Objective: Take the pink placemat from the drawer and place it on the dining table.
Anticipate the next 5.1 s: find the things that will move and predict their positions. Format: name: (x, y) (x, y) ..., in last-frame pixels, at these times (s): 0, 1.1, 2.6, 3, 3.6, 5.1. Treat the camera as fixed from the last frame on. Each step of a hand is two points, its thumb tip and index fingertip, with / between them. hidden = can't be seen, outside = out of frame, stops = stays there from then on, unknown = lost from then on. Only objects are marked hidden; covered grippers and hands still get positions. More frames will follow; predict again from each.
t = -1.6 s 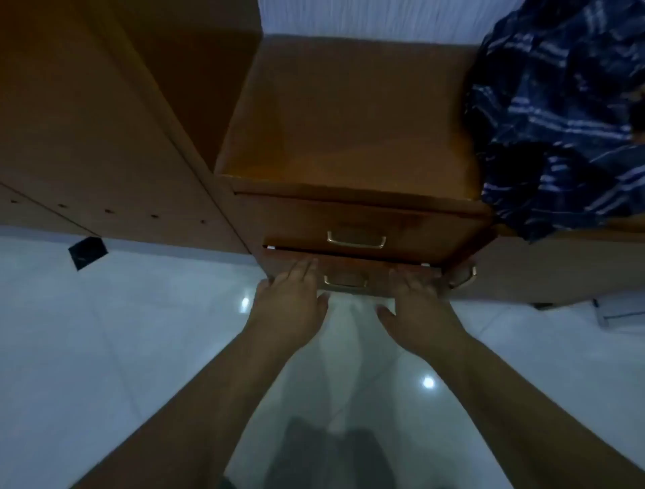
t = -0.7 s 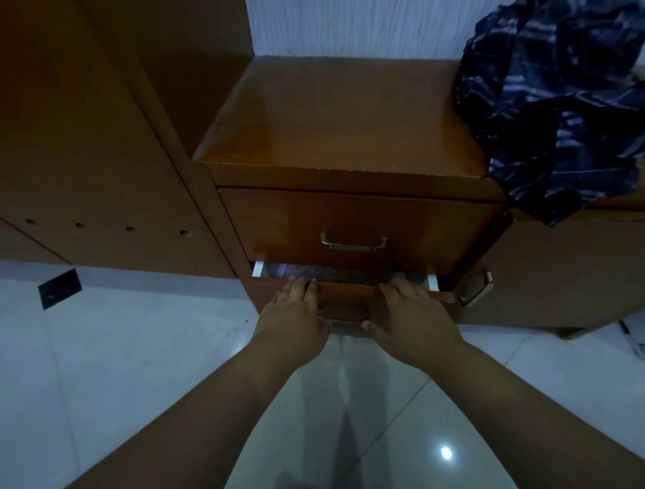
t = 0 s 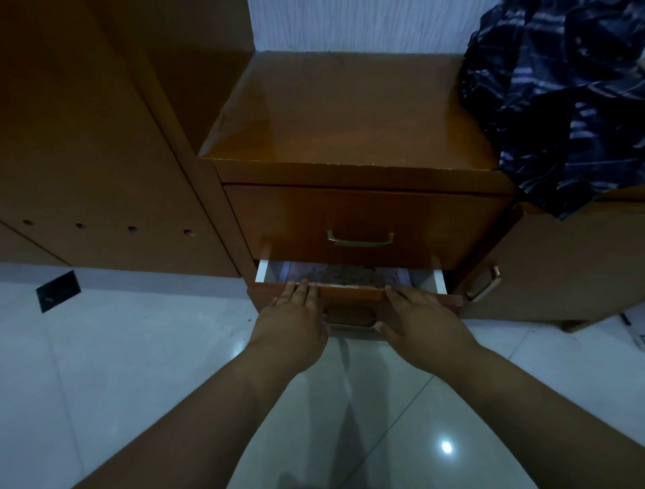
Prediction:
wooden drawer with brass handle: (351, 300) (351, 323) (352, 343) stops
pink floral placemat stack: (346, 275) (346, 275) (347, 293) (348, 296) (344, 298) (353, 319)
left hand: (327, 320)/(315, 278) (324, 340)/(314, 315) (317, 311)/(308, 310) (311, 315)/(305, 314) (300, 333)/(297, 317) (335, 328)/(313, 341)
right hand: (375, 318)/(387, 279) (381, 341)/(386, 317) (383, 312)/(397, 300) (397, 316)/(392, 299) (375, 322)/(381, 318) (421, 317)/(418, 307)

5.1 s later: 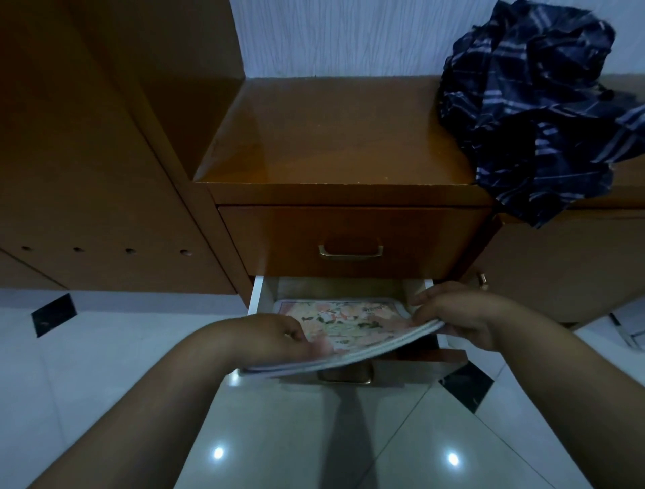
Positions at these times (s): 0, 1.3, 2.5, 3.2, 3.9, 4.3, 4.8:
pink floral placemat stack: (341, 331) (347, 340) (355, 340) (356, 236) hidden hidden hidden
left hand: (329, 341)/(308, 354) (292, 339)/(302, 302) (277, 324)/(296, 274) (269, 221)/(282, 171) unknown
right hand: (413, 326)/(410, 316) (411, 350)/(391, 321) (430, 335)/(414, 292) (430, 204)/(427, 176) unknown

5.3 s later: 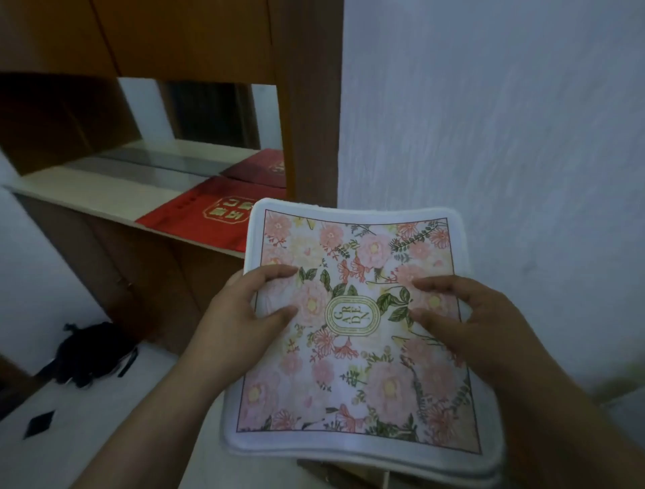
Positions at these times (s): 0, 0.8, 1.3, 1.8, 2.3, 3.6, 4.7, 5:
pink floral placemat stack: (355, 325) outside hidden hidden hidden hidden hidden hidden
left hand: (295, 303)/(295, 269) outside unknown
right hand: (412, 312)/(417, 286) (57, 430)/(34, 400) outside unknown

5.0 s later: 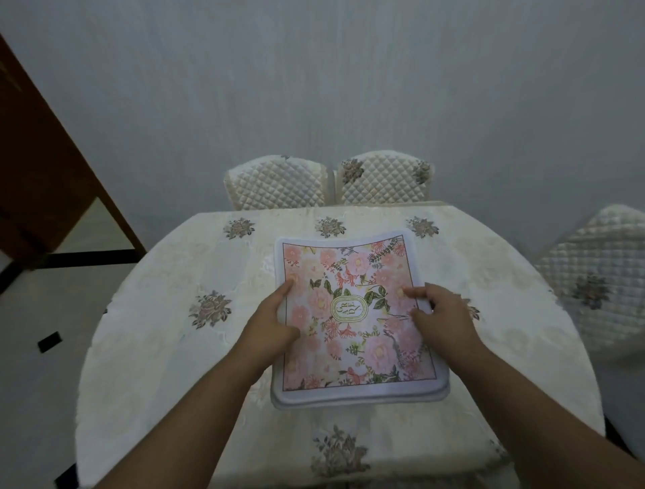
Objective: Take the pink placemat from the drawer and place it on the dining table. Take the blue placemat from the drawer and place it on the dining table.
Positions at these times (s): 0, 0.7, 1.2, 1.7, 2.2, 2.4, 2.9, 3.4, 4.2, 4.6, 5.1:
left hand: (293, 329)/(293, 279) (327, 318)/(316, 300) (338, 366)/(324, 334) (337, 373)/(329, 349) (336, 365)/(326, 350) (335, 363)/(328, 347) (342, 332)/(333, 313) outside/(281, 439) unknown
right hand: (416, 314)/(403, 293) (391, 315)/(395, 300) (388, 365)/(399, 322) (392, 371)/(401, 331) (392, 366)/(398, 331) (390, 368)/(397, 331) (382, 333)/(388, 308) (401, 474)/(374, 386) unknown

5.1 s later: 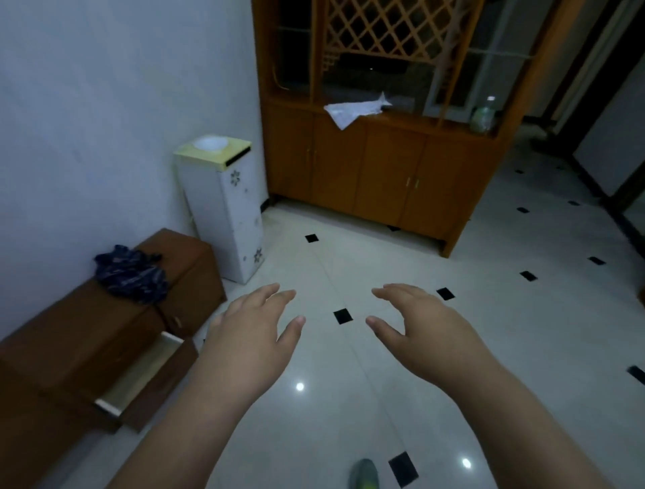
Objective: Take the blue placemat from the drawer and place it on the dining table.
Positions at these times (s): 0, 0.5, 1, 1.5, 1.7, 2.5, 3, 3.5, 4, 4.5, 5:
wooden drawer with brass handle: (119, 358) (119, 358) (119, 358) (119, 358) (119, 358) (119, 358) (119, 358) (125, 348) (129, 345) (132, 346) (143, 357)
left hand: (301, 312)/(293, 284) (204, 237)/(188, 223) (106, 261)/(82, 257) (52, 282)/(38, 280) (50, 286)/(36, 284) (122, 343)/(113, 340) (137, 355)/(122, 347) (137, 358)/(122, 352) (127, 353)/(121, 351) (116, 352)/(101, 351) (113, 368)/(97, 367)
right hand: (369, 313)/(372, 283) (252, 220)/(247, 205) (154, 228)/(144, 218) (104, 252)/(99, 245) (105, 264)/(98, 253) (140, 329)/(132, 324) (143, 345)/(132, 337) (139, 354)/(128, 345) (135, 334)/(131, 333) (139, 331)/(132, 324) (141, 339)/(137, 332)

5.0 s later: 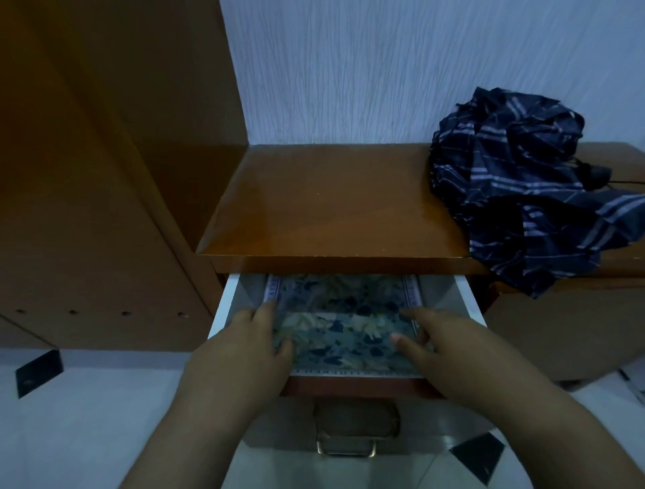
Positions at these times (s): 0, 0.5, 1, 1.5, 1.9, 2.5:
wooden drawer with brass handle: (353, 381) (355, 398) stops
blue floral placemat stack: (345, 324) (345, 324) (345, 324) (343, 329) (345, 328) (352, 313)
left hand: (288, 330)/(278, 293) (309, 352)/(296, 325) (303, 350)/(293, 327) (309, 340)/(296, 315) (308, 340)/(295, 316) (273, 300)/(273, 302)
right hand: (390, 331)/(397, 300) (377, 341)/(386, 311) (371, 349)/(382, 326) (403, 363)/(386, 328) (434, 366)/(403, 336) (436, 303)/(430, 290)

